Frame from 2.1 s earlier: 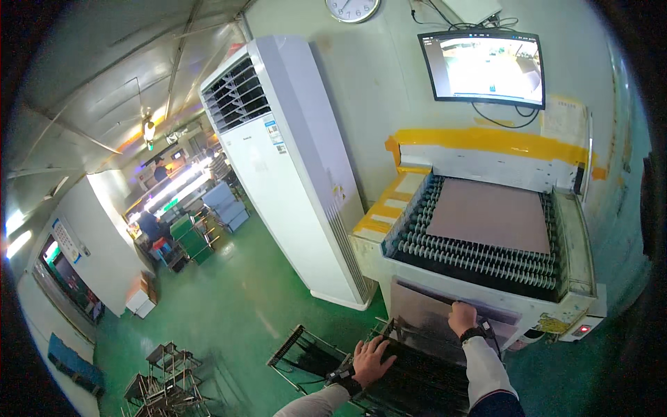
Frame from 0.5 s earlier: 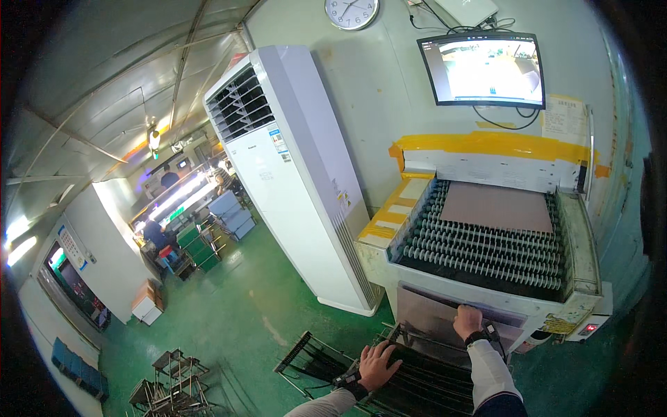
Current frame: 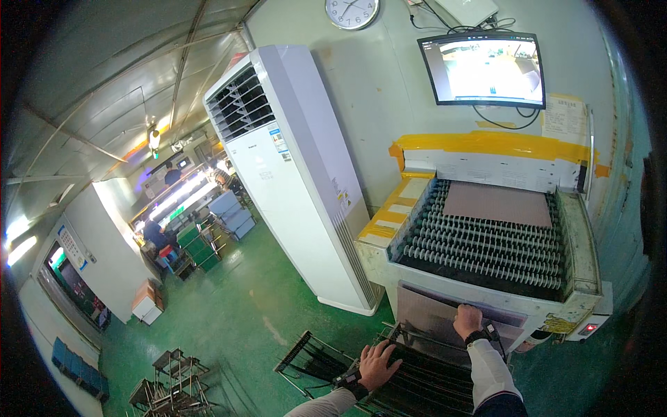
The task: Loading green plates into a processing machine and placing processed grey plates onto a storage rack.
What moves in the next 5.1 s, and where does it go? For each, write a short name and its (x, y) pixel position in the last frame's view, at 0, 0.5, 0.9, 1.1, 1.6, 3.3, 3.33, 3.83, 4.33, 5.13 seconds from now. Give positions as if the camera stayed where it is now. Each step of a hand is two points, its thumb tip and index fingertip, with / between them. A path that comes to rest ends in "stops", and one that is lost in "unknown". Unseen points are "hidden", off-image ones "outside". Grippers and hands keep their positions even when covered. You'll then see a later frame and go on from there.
pinkish-grey copper plate: (446, 328) (447, 329) (443, 317) (454, 296) (487, 236) stops
right hand: (456, 318)/(460, 314) (458, 318)/(461, 315) (473, 308)/(479, 306) (498, 284)/(508, 281) (520, 282)/(520, 281) (460, 332)/(463, 317) (460, 335)/(462, 320) (463, 324)/(465, 309) (461, 323)/(462, 320) (459, 320)/(462, 317)

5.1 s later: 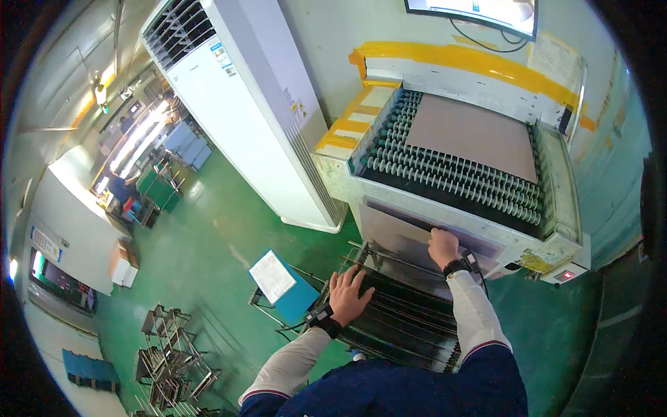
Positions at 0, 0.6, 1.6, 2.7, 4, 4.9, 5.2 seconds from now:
pinkish-grey copper plate: (419, 248) (418, 247) (417, 246) (464, 158) (469, 163) (472, 141) (472, 141)
right hand: (431, 242)/(434, 239) (432, 241)/(434, 239) (431, 241)/(435, 237) (489, 215)/(488, 209) (458, 205)/(450, 206) (431, 242)/(433, 229) (431, 240)/(432, 234)

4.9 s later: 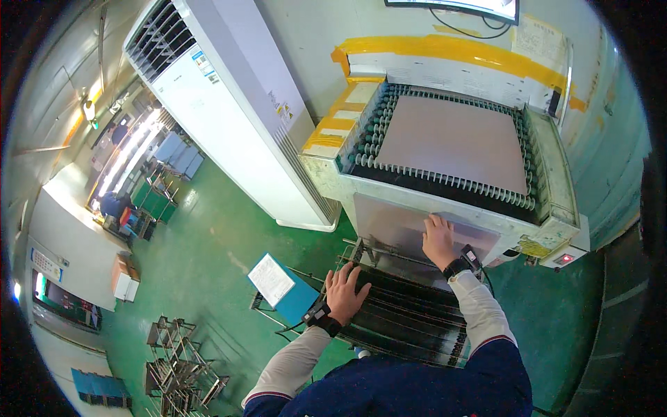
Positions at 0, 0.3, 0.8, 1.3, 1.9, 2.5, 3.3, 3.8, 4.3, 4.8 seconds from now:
pinkish-grey copper plate: (415, 236) (414, 239) (411, 241) (412, 242) (411, 241) (416, 224) (444, 179) (450, 183) (448, 175) (449, 165)
right hand: (425, 235)/(426, 221) (426, 233)/(426, 226) (425, 234)/(426, 233) (425, 233)/(426, 232) (426, 232)/(426, 230) (460, 211)/(467, 206) (467, 214)/(469, 210) (452, 217)/(449, 220) (445, 209)/(442, 214) (444, 201)/(439, 205)

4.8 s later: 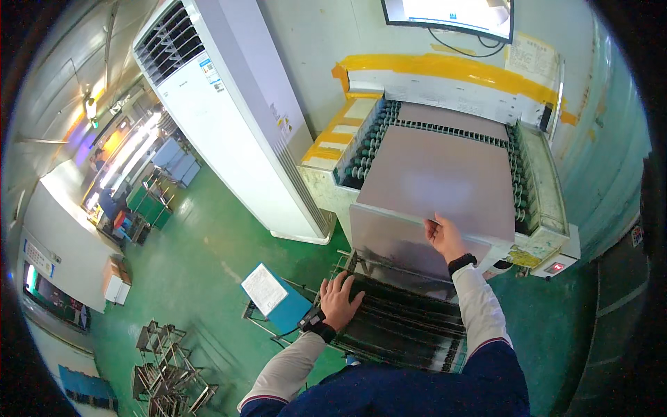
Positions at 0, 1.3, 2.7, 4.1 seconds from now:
pinkish-grey copper plate: (441, 177) (441, 144) stops
right hand: (436, 213)/(432, 218) (423, 246)/(425, 228) (425, 269)/(425, 264) (428, 242)/(428, 232)

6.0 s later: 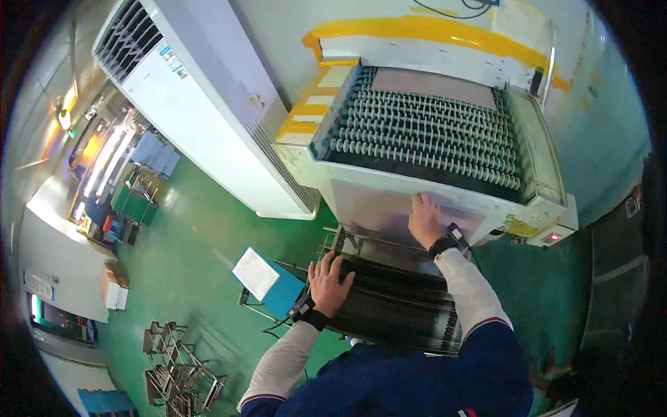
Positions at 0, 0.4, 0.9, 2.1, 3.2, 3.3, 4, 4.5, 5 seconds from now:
pinkish-grey copper plate: (398, 220) (398, 220) (396, 226) (441, 133) (425, 100) stops
pinkish-grey copper plate: hidden hidden hidden (401, 221) (401, 221) (401, 221) (394, 227) (392, 216) (428, 122)
right hand: (414, 214)/(415, 203) (417, 207)/(416, 200) (406, 217)/(409, 216) (458, 163)/(458, 160) (416, 223)/(415, 207) (416, 223)/(415, 208) (409, 218)/(410, 216) (418, 208)/(423, 204) (491, 166)/(489, 160)

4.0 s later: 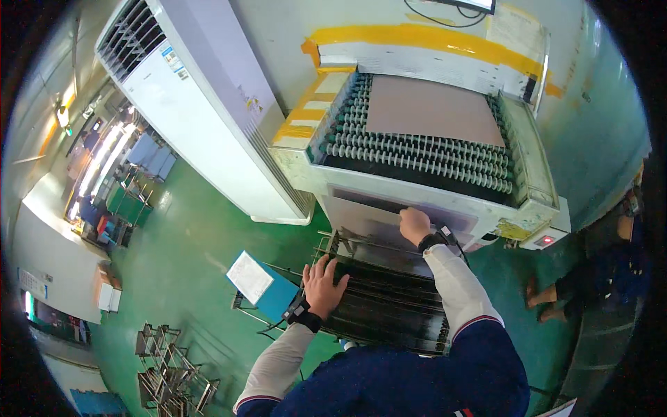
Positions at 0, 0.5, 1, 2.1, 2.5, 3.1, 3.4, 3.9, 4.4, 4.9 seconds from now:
pinkish-grey copper plate: (388, 231) (386, 220) (423, 127) (420, 164) (418, 159) (418, 154) (418, 150) (420, 136) stops
right hand: (403, 222)/(404, 221) (412, 213)/(416, 209) (483, 170)/(482, 165) (429, 197)/(427, 197) (428, 196)/(425, 196) (428, 190)/(424, 193) (425, 189)/(420, 192) (409, 217)/(411, 207) (410, 217)/(409, 213) (405, 225)/(408, 221)

